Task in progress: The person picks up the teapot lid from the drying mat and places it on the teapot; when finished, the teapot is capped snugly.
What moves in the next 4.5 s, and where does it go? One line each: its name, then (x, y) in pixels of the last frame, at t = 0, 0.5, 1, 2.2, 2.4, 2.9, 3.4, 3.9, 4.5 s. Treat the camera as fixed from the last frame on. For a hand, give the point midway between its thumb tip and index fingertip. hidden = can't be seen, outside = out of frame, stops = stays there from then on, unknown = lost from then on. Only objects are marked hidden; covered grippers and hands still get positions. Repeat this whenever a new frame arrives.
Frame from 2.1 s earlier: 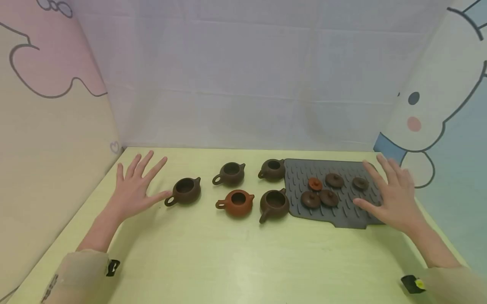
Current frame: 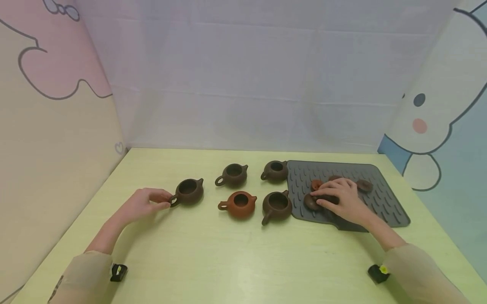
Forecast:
dark brown teapot lid: (313, 201) (312, 201) (309, 192) (250, 182) (236, 181) (210, 178) (186, 180) (184, 184) (186, 187)
right hand: (314, 199) (313, 198) (309, 189) (249, 178) (237, 176) (208, 174) (185, 175) (182, 178) (183, 182)

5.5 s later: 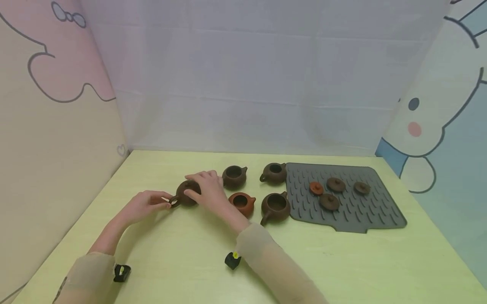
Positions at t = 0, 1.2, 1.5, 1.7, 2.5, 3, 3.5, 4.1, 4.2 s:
left hand: (171, 203) (178, 193) (192, 195) (201, 195) (218, 199) (220, 203) (221, 207) stops
right hand: (183, 184) (231, 192) (246, 191) (255, 190) (294, 182) (310, 177) (316, 183) stops

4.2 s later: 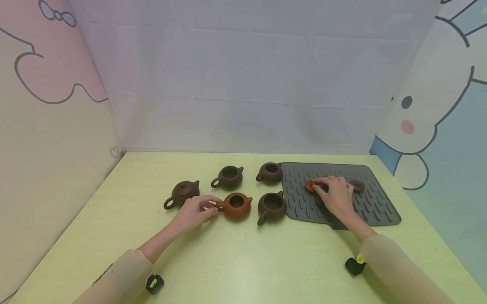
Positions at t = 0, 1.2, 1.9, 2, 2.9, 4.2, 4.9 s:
small orange teapot lid: (311, 186) (286, 184) (253, 191) (250, 192) (237, 201) stops
right hand: (313, 184) (287, 183) (253, 190) (249, 191) (235, 198) (234, 201) (255, 195)

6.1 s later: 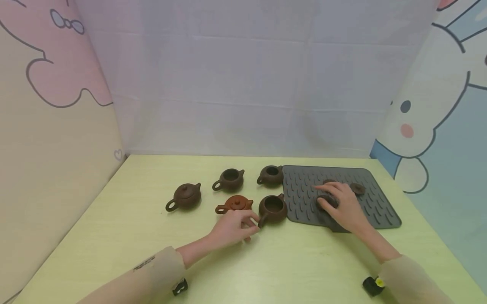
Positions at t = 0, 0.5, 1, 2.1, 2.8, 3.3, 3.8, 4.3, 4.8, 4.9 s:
dark brown teapot lid: (326, 202) (325, 202) (324, 203) (294, 196) (275, 202) (272, 204) stops
left hand: (259, 227) (259, 227) (260, 225) (261, 224) (261, 225) (261, 225) (260, 225) (260, 225) (251, 208) (245, 199)
right hand: (317, 195) (325, 199) (325, 200) (295, 194) (274, 198) (271, 200) stops

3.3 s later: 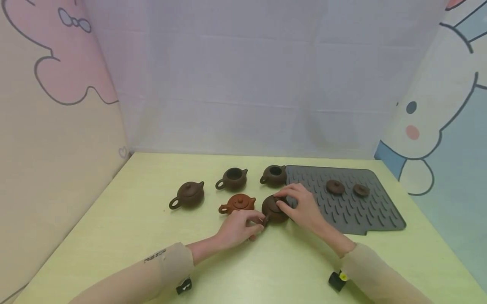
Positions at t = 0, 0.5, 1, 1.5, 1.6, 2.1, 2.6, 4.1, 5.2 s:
left hand: (264, 224) (263, 224) (263, 224) (254, 207) (249, 198) (226, 174) (221, 179) stops
right hand: (275, 200) (275, 201) (275, 201) (275, 202) (275, 202) (275, 202) (275, 202) (302, 187) (336, 183)

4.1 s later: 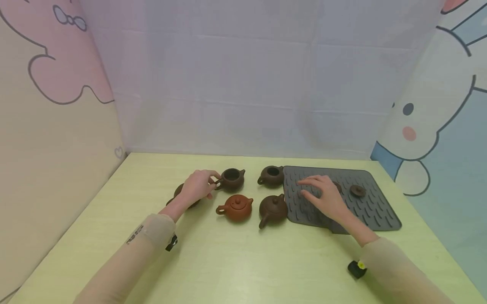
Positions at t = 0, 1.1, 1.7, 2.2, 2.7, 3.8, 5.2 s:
dark brown teapot lid: (336, 187) (332, 186) (317, 171) (283, 157) (255, 157) (233, 171) (232, 174)
right hand: (300, 188) (333, 184) (317, 167) (283, 154) (255, 152) (229, 166) (229, 170)

